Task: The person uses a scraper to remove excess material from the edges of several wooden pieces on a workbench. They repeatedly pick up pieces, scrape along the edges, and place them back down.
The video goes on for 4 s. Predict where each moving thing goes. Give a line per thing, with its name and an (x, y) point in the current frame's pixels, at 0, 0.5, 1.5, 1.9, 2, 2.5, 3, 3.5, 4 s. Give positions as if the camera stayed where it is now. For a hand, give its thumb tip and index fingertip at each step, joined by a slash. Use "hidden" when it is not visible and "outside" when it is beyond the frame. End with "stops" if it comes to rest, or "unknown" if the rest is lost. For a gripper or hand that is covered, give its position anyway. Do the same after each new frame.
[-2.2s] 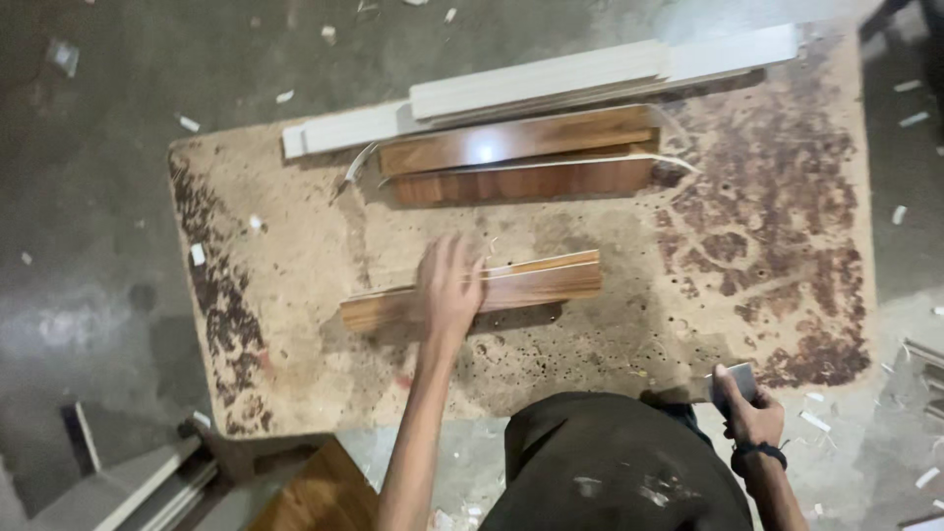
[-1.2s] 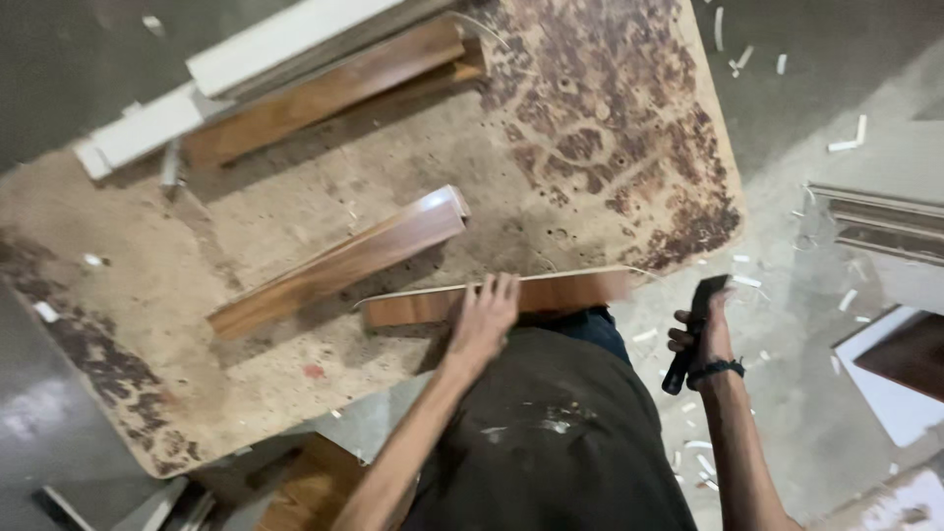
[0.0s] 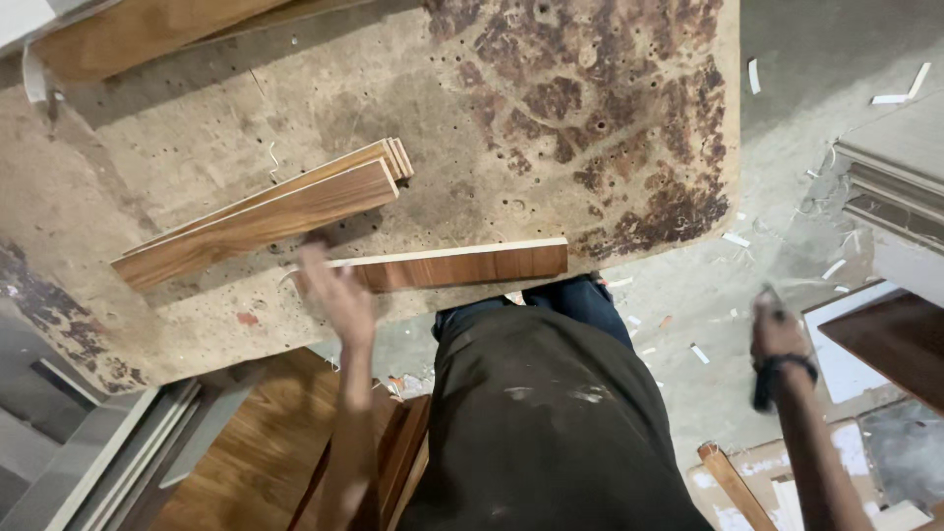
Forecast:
metal scraper with black handle: (767, 339) (594, 270) (264, 279) (487, 350) (482, 354) (684, 267) (697, 310) (664, 239) (727, 302)
reddish cross-striped wooden plank: (435, 267) (427, 270) (342, 305) (329, 333) (337, 340) (453, 372) (505, 245) (480, 207) (461, 253)
left hand: (347, 265)/(332, 240) (292, 277)/(282, 269) (237, 322)/(229, 313) (292, 309)/(256, 331) (291, 308)/(265, 317) (501, 348)/(506, 363) (580, 265)/(589, 203) (533, 219)/(562, 171) (515, 266)/(524, 215)
right hand: (736, 294)/(748, 303) (567, 277)/(588, 228) (227, 317)/(238, 304) (453, 346)/(461, 320) (470, 358)/(453, 341) (667, 282)/(704, 241) (714, 268)/(681, 310) (631, 192)/(636, 245) (720, 258)/(691, 284)

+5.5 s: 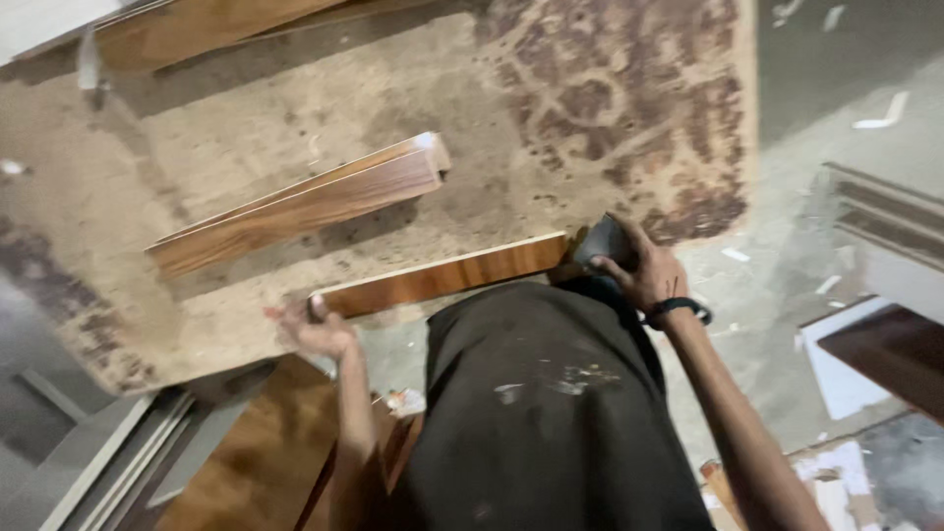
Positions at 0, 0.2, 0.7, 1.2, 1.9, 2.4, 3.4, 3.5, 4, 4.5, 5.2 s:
metal scraper with black handle: (619, 258) (599, 255) (499, 269) (317, 282) (628, 250) (702, 295) (682, 268) (679, 279) (655, 335) (691, 282) (724, 242)
reddish cross-striped wooden plank: (445, 276) (439, 275) (406, 297) (395, 276) (426, 262) (476, 226) (338, 116) (379, 131) stops
golden-brown wood-grain plank: (221, 25) (221, 25) (221, 25) (221, 25) (221, 25) (221, 25) (221, 25) (221, 25) outside outside outside
left hand: (305, 298)/(292, 295) (317, 293)/(311, 292) (295, 315)/(286, 308) (260, 308)/(258, 303) (402, 283)/(395, 249) (446, 263)/(436, 215) (345, 112)/(295, 29) (356, 30)/outside outside (437, 16)/outside (473, 1)/outside
right hand: (597, 261)/(619, 216) (576, 260)/(583, 213) (464, 285)/(447, 256) (286, 305)/(284, 289) (677, 184)/(642, 221) (719, 253)/(703, 280) (674, 241)/(688, 269) (664, 253)/(692, 276) (641, 309)/(659, 334) (678, 268)/(688, 292) (699, 239)/(744, 220)

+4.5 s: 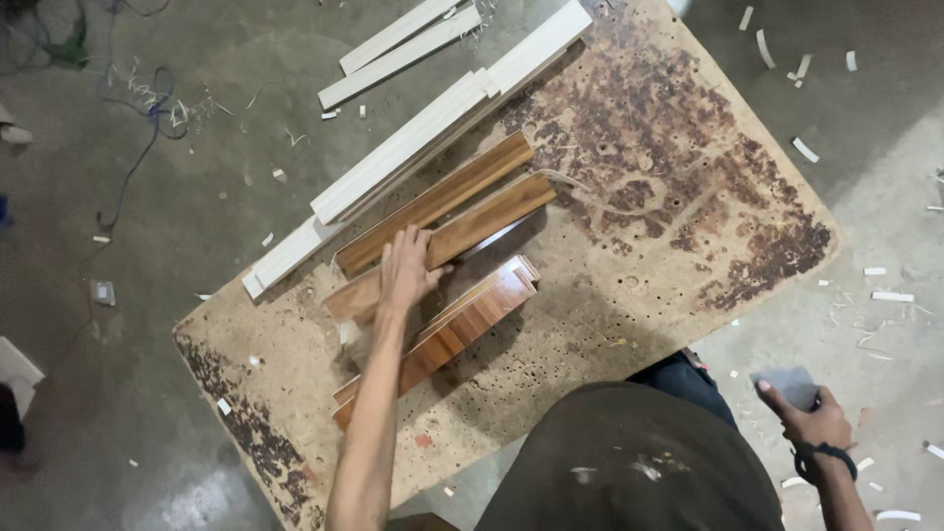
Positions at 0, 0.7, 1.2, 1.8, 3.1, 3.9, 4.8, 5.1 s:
metal scraper with black handle: (791, 398) (790, 349) (825, 318) (823, 375) (831, 339) (788, 323) (660, 389) (652, 392)
golden-brown wood-grain plank: (443, 245) (401, 258) (594, 262) (617, 380) (627, 392) (620, 406) (570, 433) (566, 425)
left hand: (451, 274)/(429, 231) (450, 284)/(435, 241) (609, 294)/(628, 234) (631, 404)/(600, 357) (540, 414)/(513, 410) (518, 443)/(502, 434) (498, 469)/(480, 455) (500, 475)/(478, 457)
right hand: (762, 388)/(798, 410) (759, 355)/(798, 321) (836, 277)/(822, 268) (799, 330)/(799, 366) (825, 366)/(817, 311) (737, 357)/(714, 331) (623, 415)/(608, 389) (617, 423)/(610, 394)

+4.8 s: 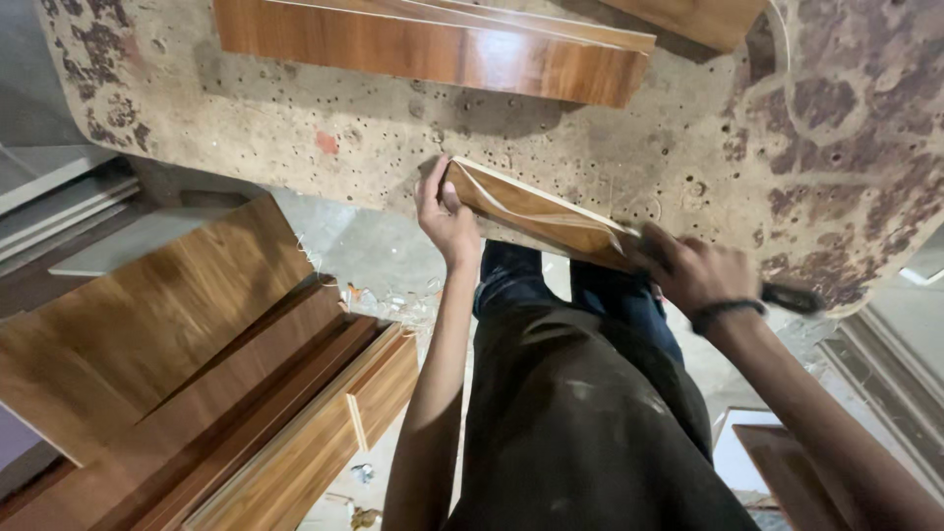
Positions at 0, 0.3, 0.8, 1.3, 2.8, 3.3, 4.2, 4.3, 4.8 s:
metal scraper with black handle: (701, 271) (683, 265) (572, 178) (874, 383) outside outside outside outside outside
golden-brown wood-grain plank: (546, 218) (548, 209) (560, 224) (727, 243) (855, 182) (873, 254) (776, 218) (745, 206) (704, 187)
left hand: (452, 186)/(447, 155) (447, 193)/(443, 156) (477, 182)/(410, 182) (665, 145)/(588, 146) (869, 222)/outside (886, 296)/outside (682, 144)/(670, 112) (637, 127)/(619, 96) (594, 104)/(589, 86)
right hand: (635, 259)/(642, 222) (615, 257)/(631, 225) (544, 193)/(555, 136) (927, 369)/(854, 375) outside outside outside outside outside

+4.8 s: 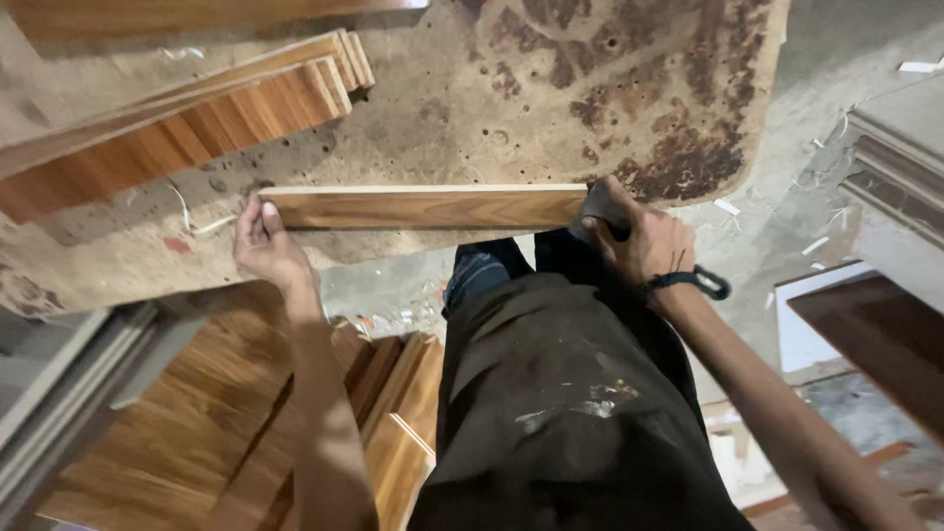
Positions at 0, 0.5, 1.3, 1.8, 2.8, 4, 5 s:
metal scraper with black handle: (627, 230) (641, 188) (546, 250) (308, 245) (651, 245) (504, 190) (357, 192)
golden-brown wood-grain plank: (425, 208) (419, 213) (401, 251) (377, 268) (381, 278) (354, 184) (168, 193)
left hand: (270, 207)/(257, 197) (262, 214)/(251, 204) (287, 275)/(264, 262) (266, 286)/(249, 273) (320, 332)/(309, 300) (240, 311)/(217, 292) (227, 335)/(217, 327)
right hand: (587, 225)/(606, 178) (575, 217)/(568, 179) (490, 259)/(479, 224) (280, 276)/(293, 250) (601, 248)/(667, 207) (511, 135)/(508, 147) (335, 149)/(337, 152)

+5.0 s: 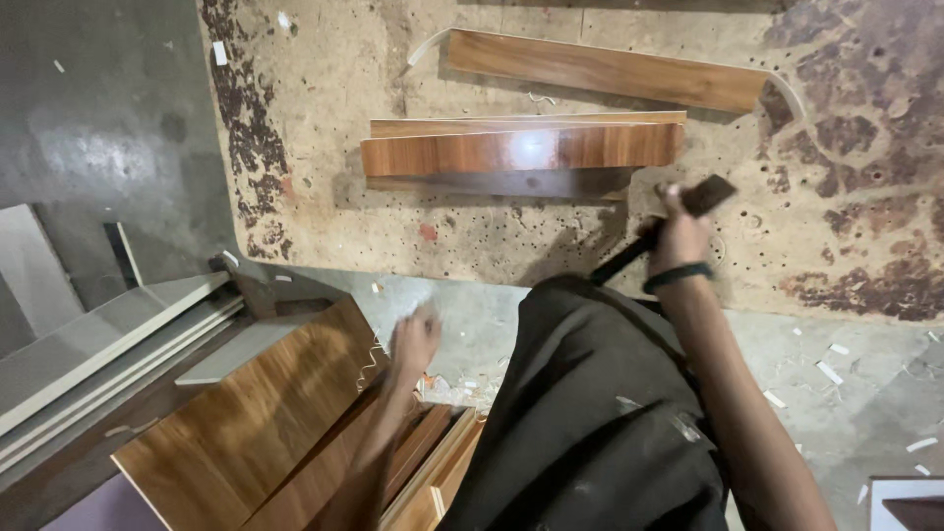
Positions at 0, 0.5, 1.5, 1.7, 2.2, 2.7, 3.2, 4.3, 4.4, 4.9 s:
metal scraper with black handle: (667, 229) (748, 314) (734, 292) (733, 292) (751, 306) (752, 307) (774, 330) (932, 489) (943, 477) outside
reddish cross-striped wooden plank: (519, 150) (519, 150) (519, 150) (519, 150) (528, 136) (520, 123) (525, 158) stops
golden-brown wood-grain plank: (499, 184) (515, 189) (524, 180) (521, 179) (532, 187) stops
golden-brown wood-grain plank: (605, 72) (605, 72) (605, 72) (605, 72) (605, 72) (605, 72) (626, 72) (780, 313) (776, 317) (760, 324)
left hand: (439, 317)/(425, 308) (423, 197)/(373, 172) (416, 184)/(393, 163) (414, 185)/(399, 170) (459, 180)/(420, 96) (509, 140)/(539, 86) (598, 92)/(614, 32) (768, 329)/(812, 297) (765, 332)/(808, 298) (758, 338)/(805, 294)
right hand: (669, 191)/(666, 194) (777, 274)/(763, 277) (758, 255)/(744, 262) (756, 252)/(744, 260) (780, 272)/(768, 276) (779, 272)/(765, 276) (819, 302)/(799, 305) outside outside outside

